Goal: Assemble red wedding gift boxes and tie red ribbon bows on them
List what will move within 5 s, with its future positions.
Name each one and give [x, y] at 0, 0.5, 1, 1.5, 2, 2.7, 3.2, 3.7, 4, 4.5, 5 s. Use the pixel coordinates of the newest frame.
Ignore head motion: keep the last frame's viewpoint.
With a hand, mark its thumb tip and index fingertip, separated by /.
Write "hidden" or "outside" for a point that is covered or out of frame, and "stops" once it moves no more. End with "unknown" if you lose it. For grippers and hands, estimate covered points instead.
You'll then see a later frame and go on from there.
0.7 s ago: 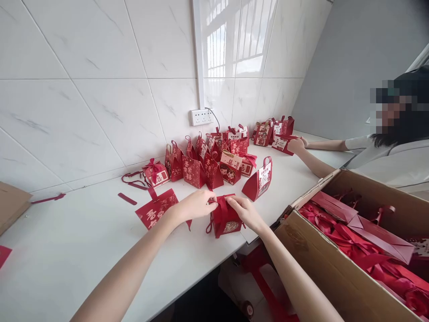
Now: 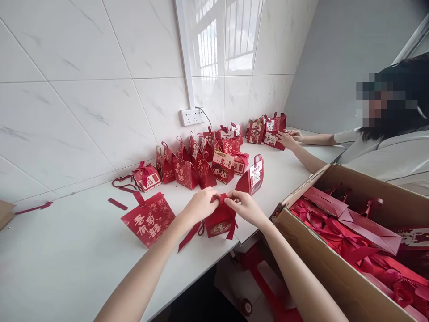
left hand: [219, 200]/[221, 202] [215, 198]/[217, 198] [207, 209]/[205, 204] [206, 214]/[206, 209] [216, 192]/[216, 197] [212, 195]/[211, 197] [215, 206]/[217, 208] [216, 200]/[216, 210] [215, 199]/[218, 206] [215, 200]/[218, 207] [216, 202]/[218, 211]
right hand: [225, 199]/[224, 204] [218, 201]/[216, 202] [217, 203]/[215, 205] [217, 203]/[215, 203] [219, 204]/[214, 205] [218, 202]/[215, 205] [219, 203]/[220, 207] [222, 201]/[218, 205] [223, 201]/[218, 201] [222, 207]/[219, 206] [222, 204]/[221, 209]

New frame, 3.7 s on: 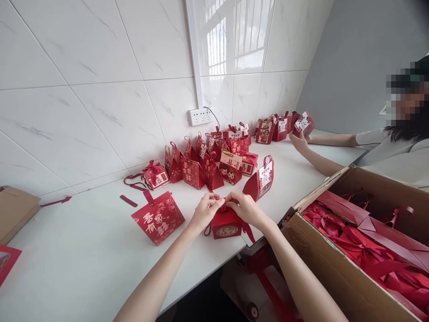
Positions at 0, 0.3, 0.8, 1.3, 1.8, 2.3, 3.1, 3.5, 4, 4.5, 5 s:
left hand: [223, 200]/[223, 211] [222, 200]/[225, 206] [222, 200]/[225, 207] [223, 202]/[225, 212] [217, 204]/[216, 213] [215, 205]/[214, 214] [213, 207]/[214, 216] [212, 204]/[215, 213] [212, 208]/[214, 214] [207, 205]/[209, 205] [228, 208]/[226, 209]
right hand: [230, 202]/[225, 206] [231, 201]/[225, 201] [229, 208]/[226, 207] [230, 205]/[228, 210] [237, 203]/[237, 212] [231, 205]/[235, 209] [239, 201]/[239, 210] [239, 199]/[238, 210] [239, 198]/[235, 205] [245, 200]/[239, 204] [243, 212]/[247, 224]

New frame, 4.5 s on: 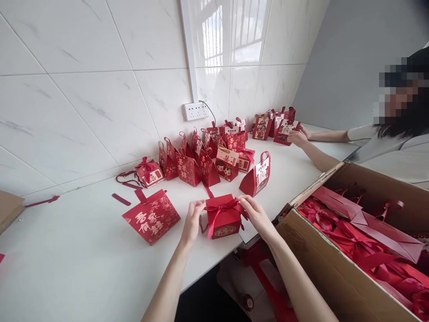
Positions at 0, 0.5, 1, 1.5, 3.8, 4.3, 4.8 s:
left hand: [203, 202]/[205, 203] [224, 206]/[222, 207] [225, 206]/[220, 209] [226, 207]/[220, 208] [223, 206]/[216, 208] stops
right hand: [241, 197]/[236, 201] [240, 210]/[243, 221] [242, 207]/[242, 213] [233, 201]/[237, 205] unknown

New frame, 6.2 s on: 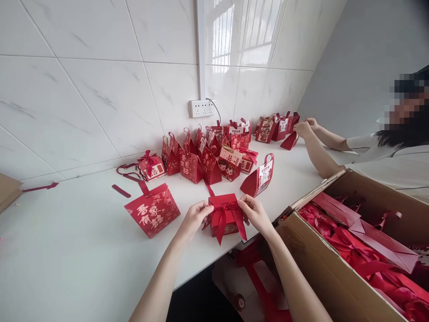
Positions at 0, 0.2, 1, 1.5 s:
square red gift box with ribbon: [225, 216] [225, 216] [225, 214] [258, 222]
left hand: [214, 206]/[206, 214] [213, 207]/[205, 215] [199, 207]/[204, 215] [193, 209]/[200, 214]
right hand: [237, 198]/[241, 207] [238, 200]/[240, 207] [232, 230]/[234, 193] [256, 240]/[293, 214]

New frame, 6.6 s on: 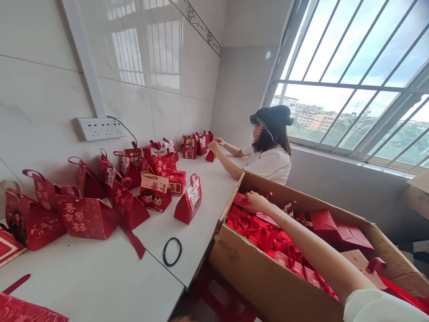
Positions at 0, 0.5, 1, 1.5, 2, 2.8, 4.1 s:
triangular red gift box with white card: [189, 200] [189, 200] [189, 200] [193, 203] [193, 199] [180, 296] [181, 315]
right hand: [245, 206]/[246, 199] [241, 202]/[242, 195] [187, 204]/[190, 172] [194, 193]/[196, 178] [199, 187]/[205, 190] [178, 260]/[185, 257] [172, 274]/[174, 284]

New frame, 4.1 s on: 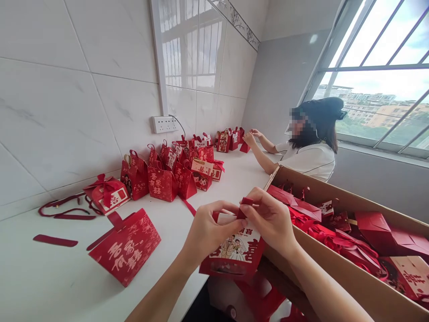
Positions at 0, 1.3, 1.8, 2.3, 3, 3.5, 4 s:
triangular red gift box with white card: [235, 246] [256, 253] [261, 263] [267, 276] [256, 279] [273, 271] [270, 240]
right hand: [242, 204]/[244, 209] [260, 244]/[260, 246] unknown

